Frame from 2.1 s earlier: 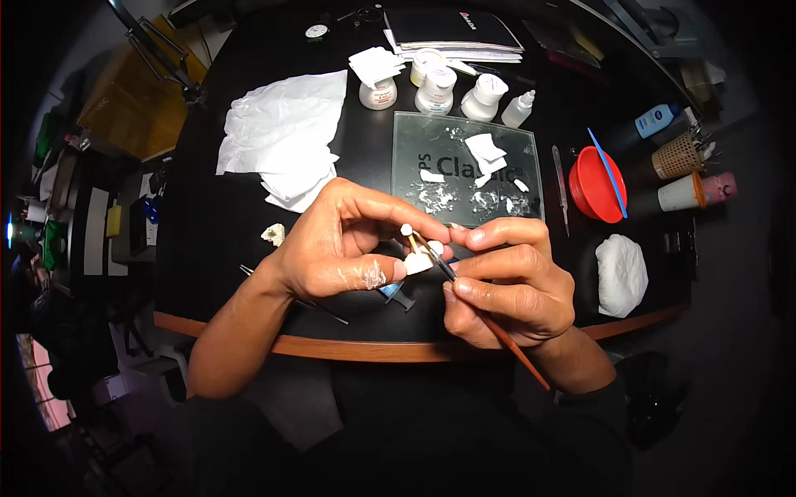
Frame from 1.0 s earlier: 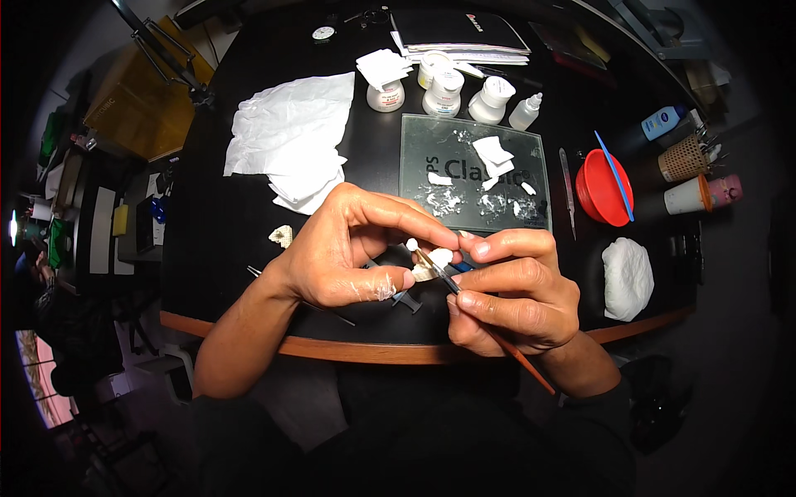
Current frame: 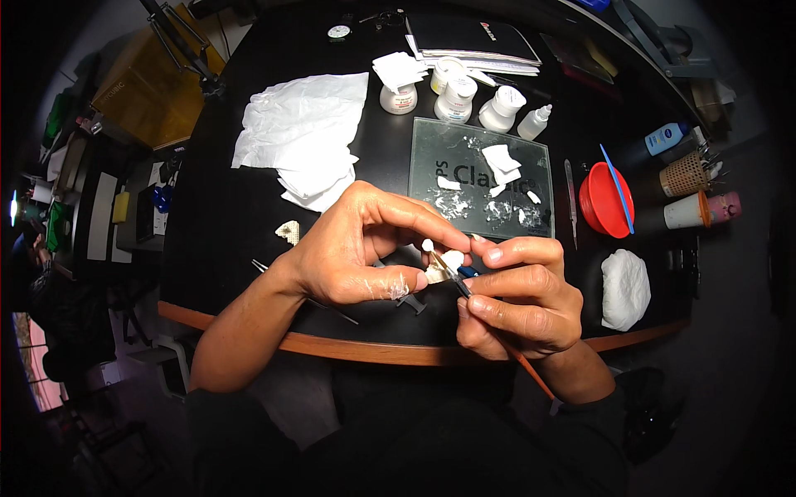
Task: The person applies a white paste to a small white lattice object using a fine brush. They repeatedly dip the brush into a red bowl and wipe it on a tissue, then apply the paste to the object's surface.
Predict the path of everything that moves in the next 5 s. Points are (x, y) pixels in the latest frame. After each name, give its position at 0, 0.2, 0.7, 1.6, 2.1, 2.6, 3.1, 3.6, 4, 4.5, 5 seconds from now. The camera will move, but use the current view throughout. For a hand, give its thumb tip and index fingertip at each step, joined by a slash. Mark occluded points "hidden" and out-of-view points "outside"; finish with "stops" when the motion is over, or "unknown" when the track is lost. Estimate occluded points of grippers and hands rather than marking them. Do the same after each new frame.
fine brush with orange wooden handle: (495, 328) (514, 326) (555, 266) (510, 259) (505, 257) (525, 286) (502, 314) stops
white lattice piece with a dental crown on a pin: (443, 265) (443, 259) (423, 228) (410, 208) (411, 208) (429, 233) (446, 258) stops
left hand: (422, 285)/(459, 242) (421, 285)/(459, 240) (409, 250)/(430, 216) (387, 241)/(414, 197) (388, 237)/(415, 195) (402, 259)/(436, 219) (432, 279)/(459, 239) (432, 280)/(463, 241) (427, 271)/(464, 244) (430, 279)/(461, 240) (427, 280)/(462, 241)
right hand: (454, 305)/(468, 301) (481, 294)/(495, 294) (510, 234)/(517, 230) (470, 233)/(475, 231) (464, 233)/(471, 227) (503, 259)/(512, 250) (467, 287)/(480, 280) (468, 285)/(480, 283) (465, 288)/(478, 284) (462, 291)/(476, 288) (463, 292)/(474, 291)

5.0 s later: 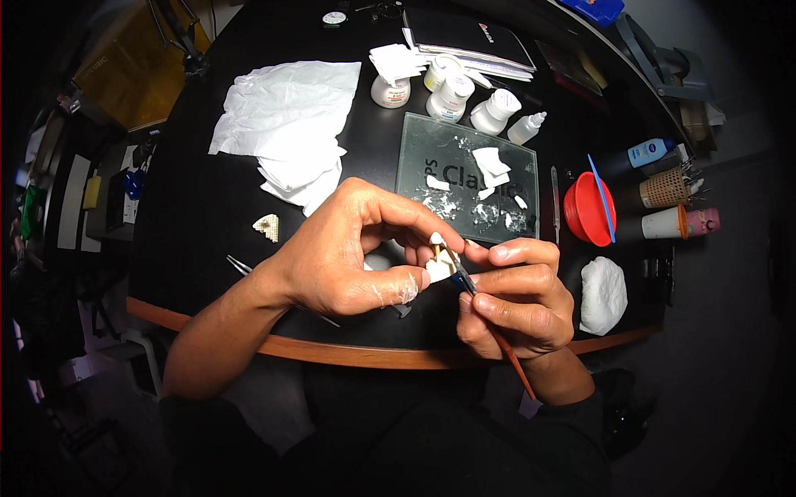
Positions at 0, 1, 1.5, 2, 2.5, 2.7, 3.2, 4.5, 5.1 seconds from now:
fine brush with orange wooden handle: (491, 324) (492, 327) (495, 334) (491, 336) (494, 336) (493, 334) (493, 336) (654, 243) (640, 329)
left hand: (420, 285)/(455, 245) (414, 292)/(458, 251) (418, 287)/(465, 256) (409, 293)/(468, 261) (415, 295)/(468, 258) (412, 297)/(459, 258) (415, 300)/(461, 260) (405, 288)/(444, 249) (408, 285)/(448, 247)
right hand: (454, 297)/(470, 298) (454, 307)/(472, 306) (457, 314)/(477, 315) (453, 321)/(472, 316) (456, 318)/(473, 315) (454, 316)/(473, 313) (455, 314)/(474, 312) (623, 212)/(626, 214) (628, 306)/(630, 308)

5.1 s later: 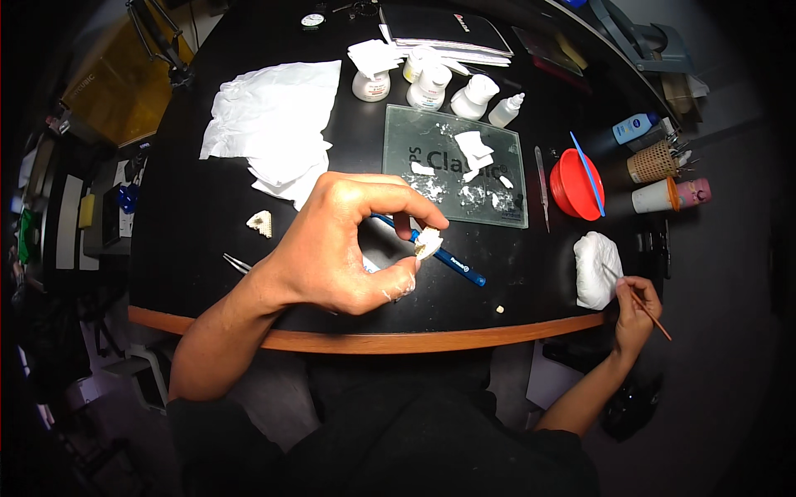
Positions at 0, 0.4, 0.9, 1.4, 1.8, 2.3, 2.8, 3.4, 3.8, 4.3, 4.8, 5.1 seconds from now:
fine brush with orange wooden handle: (638, 302) (595, 300) (522, 299) (530, 301) (624, 207) (637, 289) (628, 291) (537, 272) (519, 282) stops
right hand: (624, 279)/(626, 282) (580, 290)/(576, 266) (481, 284)/(490, 272) (491, 285)/(502, 275) (597, 197)/(595, 194) (628, 273)/(627, 268) (620, 257)/(610, 273) (487, 262)/(498, 246) (473, 268)/(492, 260) (472, 272)/(489, 265) stops

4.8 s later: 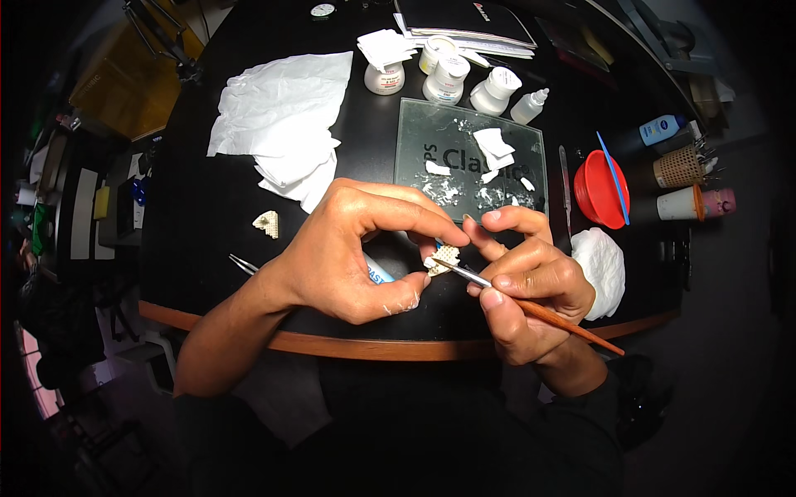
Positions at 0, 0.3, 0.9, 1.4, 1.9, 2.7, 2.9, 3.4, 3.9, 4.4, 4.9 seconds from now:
fine brush with orange wooden handle: (530, 307) (529, 307) (533, 310) (531, 313) (531, 314) (525, 320) (520, 322) (517, 330) stops
right hand: (480, 286)/(497, 285) (481, 286)/(501, 286) (485, 291)/(504, 287) (488, 295)/(506, 291) (486, 294)/(504, 290) (476, 301)/(496, 299) (474, 302)/(494, 300) (475, 304)/(486, 303) (467, 311)/(484, 305) (484, 305)/(495, 302) (484, 305)/(493, 302)

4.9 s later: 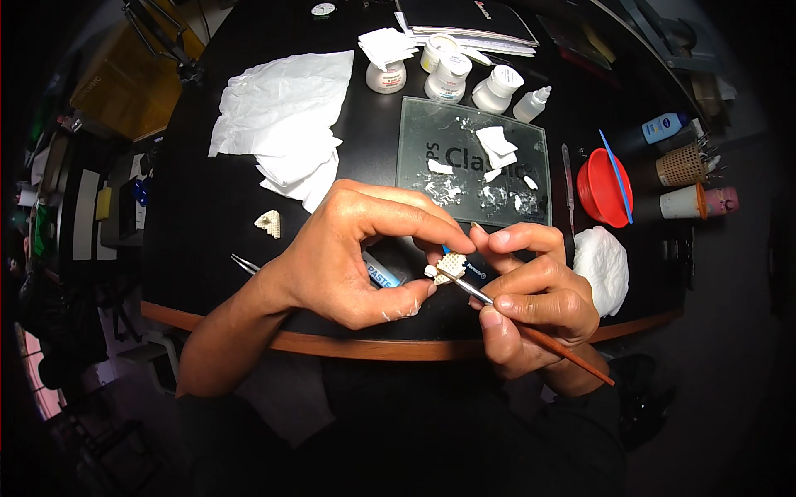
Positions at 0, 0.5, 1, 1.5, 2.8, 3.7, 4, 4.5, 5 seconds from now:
fine brush with orange wooden handle: (526, 331) (527, 324) (538, 302) (532, 266) (573, 240) (515, 234) (516, 233) (513, 232) (535, 239)
white lattice piece with a dental crown on a pin: (449, 268) (448, 267) (444, 263) (447, 239) (415, 172) (405, 167) (407, 168) (409, 173) (418, 190)
left hand: (422, 286)/(464, 248) (419, 288)/(464, 248) (425, 288)/(446, 246) (448, 264)/(438, 227) (408, 191)/(407, 156) (397, 188)/(397, 151) (399, 188)/(399, 152) (402, 193)/(405, 159) (410, 205)/(414, 169)
right hand: (488, 305)/(497, 302) (479, 301)/(498, 302) (496, 284)/(519, 275) (468, 254)/(491, 226) (535, 212)/(540, 206) (472, 214)/(474, 210) (469, 214)/(471, 208) (467, 213)/(472, 206) (502, 215)/(504, 204)

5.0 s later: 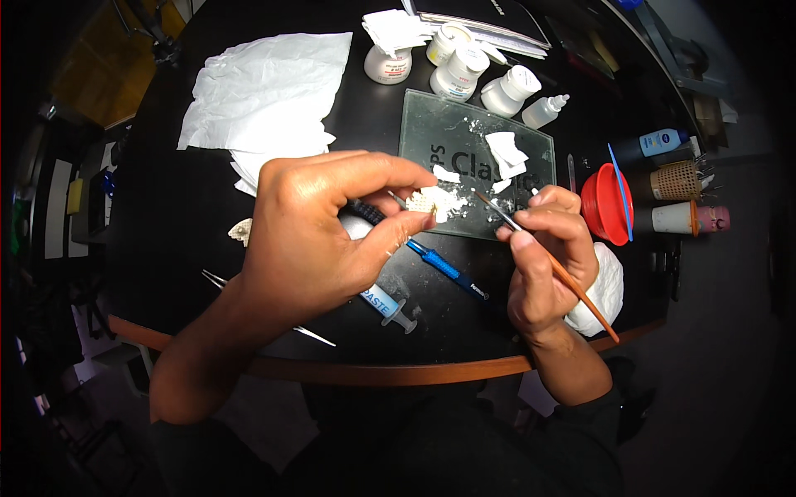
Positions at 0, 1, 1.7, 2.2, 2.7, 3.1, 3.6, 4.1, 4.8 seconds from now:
fine brush with orange wooden handle: (550, 262) (546, 318) (544, 319) (544, 319) (544, 323) (551, 320) (558, 323) stops
white lattice piece with a dental crown on a pin: (428, 203) (446, 237) (446, 237) (446, 236) (445, 239) stops
left hand: (417, 219)/(425, 178) (436, 250)/(443, 222) (438, 247)/(444, 222) (438, 247)/(444, 222) (436, 248)/(445, 223) (425, 252)/(445, 222) (428, 261)/(439, 232) stops
right hand: (515, 234)/(519, 221) (506, 288)/(513, 282) (508, 287)/(511, 280) (508, 289)/(510, 281) (502, 290)/(508, 287) (513, 292)/(519, 290) (524, 304)/(521, 292) (524, 307)/(523, 293) (521, 294)/(522, 291)

